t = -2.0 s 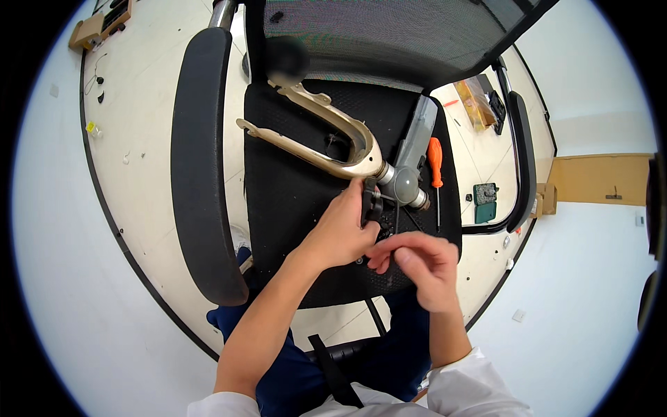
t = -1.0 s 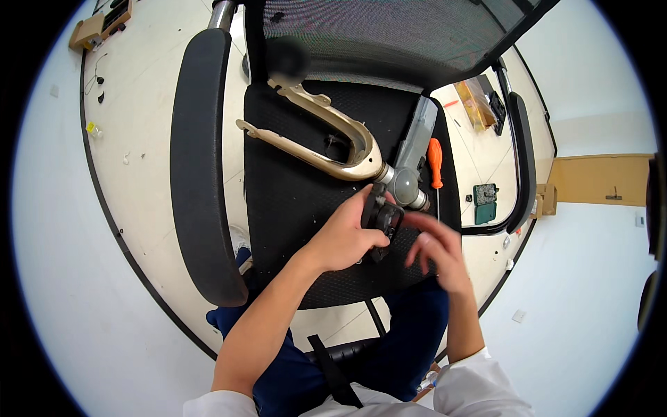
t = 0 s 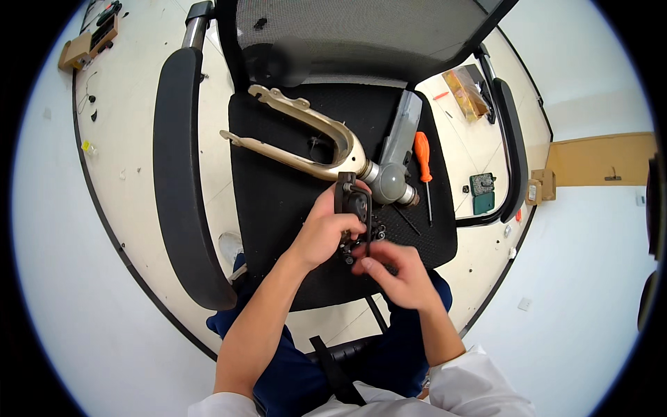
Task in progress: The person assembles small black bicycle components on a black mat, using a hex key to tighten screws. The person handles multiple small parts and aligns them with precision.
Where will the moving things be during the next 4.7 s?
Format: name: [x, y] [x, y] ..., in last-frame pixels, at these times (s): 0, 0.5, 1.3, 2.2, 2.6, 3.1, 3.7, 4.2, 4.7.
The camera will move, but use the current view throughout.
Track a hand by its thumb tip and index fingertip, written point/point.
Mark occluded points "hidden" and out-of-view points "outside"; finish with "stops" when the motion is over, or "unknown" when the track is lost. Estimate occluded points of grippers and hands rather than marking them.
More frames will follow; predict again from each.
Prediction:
black bicycle brake caliper: [350, 201] [373, 220] [352, 199] [342, 196] [330, 194] [348, 206] [350, 211] [348, 214] [346, 216]
large black hex key: [369, 227] [391, 188] [373, 223] [375, 209] [376, 201] [379, 203] [380, 207] [379, 206] [375, 211]
left hand: [359, 227]/[367, 194] [375, 247]/[386, 219] [362, 229]/[368, 194] [340, 188]/[358, 187] [329, 178]/[350, 180] [347, 196]/[360, 196] [350, 199]/[363, 200] [348, 197]/[361, 203] [340, 210]/[348, 213]
right hand: [367, 262]/[361, 248] [390, 174]/[398, 178] [384, 237]/[374, 210] [318, 282]/[315, 273] [385, 215]/[375, 204] [384, 207]/[379, 204] [384, 211]/[382, 206] [385, 210]/[380, 200] [376, 216]/[373, 205]

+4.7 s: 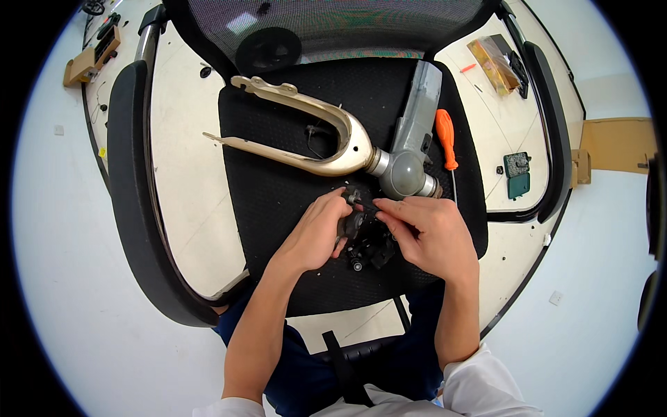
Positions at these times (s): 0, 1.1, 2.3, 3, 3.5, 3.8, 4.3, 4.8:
black bicycle brake caliper: [353, 215] [319, 201] [343, 191] [349, 210] [345, 207] [337, 204] [316, 211] [344, 225]
large black hex key: [384, 212] [372, 194] [371, 210] [373, 229] [374, 241] [378, 233] [367, 234] [376, 246]
left hand: [344, 209]/[356, 211] [312, 165]/[335, 180] [308, 162]/[347, 166] [330, 179]/[357, 189] [321, 181]/[342, 178] [312, 179]/[326, 168] [321, 180]/[315, 184] [342, 182]/[345, 197]
right hand: [386, 218]/[381, 204] [413, 216]/[400, 196] [358, 216]/[361, 209] [348, 246]/[351, 232] [353, 233]/[355, 224] [355, 233]/[358, 220] [344, 238]/[341, 232] [356, 237]/[359, 237]

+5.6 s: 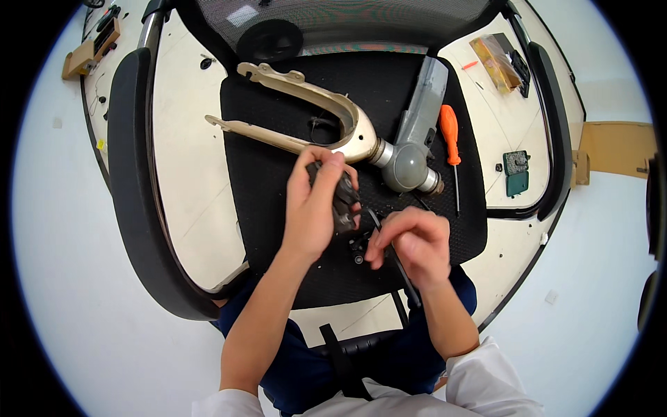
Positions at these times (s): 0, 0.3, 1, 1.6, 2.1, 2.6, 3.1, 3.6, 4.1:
black bicycle brake caliper: [339, 198] [386, 226] [341, 210] [346, 225] [355, 229] [365, 233] [288, 207] [284, 187] [302, 197]
large black hex key: [397, 261] [410, 307] [353, 315] [319, 294] [389, 224] [382, 229] [333, 221] [343, 218] [341, 216]
left hand: [337, 152]/[339, 164] [394, 190]/[406, 210] [307, 174]/[326, 198] [331, 171]/[347, 207] [354, 180]/[363, 202] [353, 188]/[367, 215] [253, 159]/[284, 180] [240, 150]/[275, 162] [283, 140]/[288, 165]
right hand: [398, 240]/[382, 238] [402, 322]/[403, 289] [347, 279]/[354, 271] [305, 306]/[314, 291] [393, 195]/[372, 199] [387, 178]/[386, 168] [345, 213]/[365, 200] [353, 226]/[380, 233] [350, 219]/[368, 217]

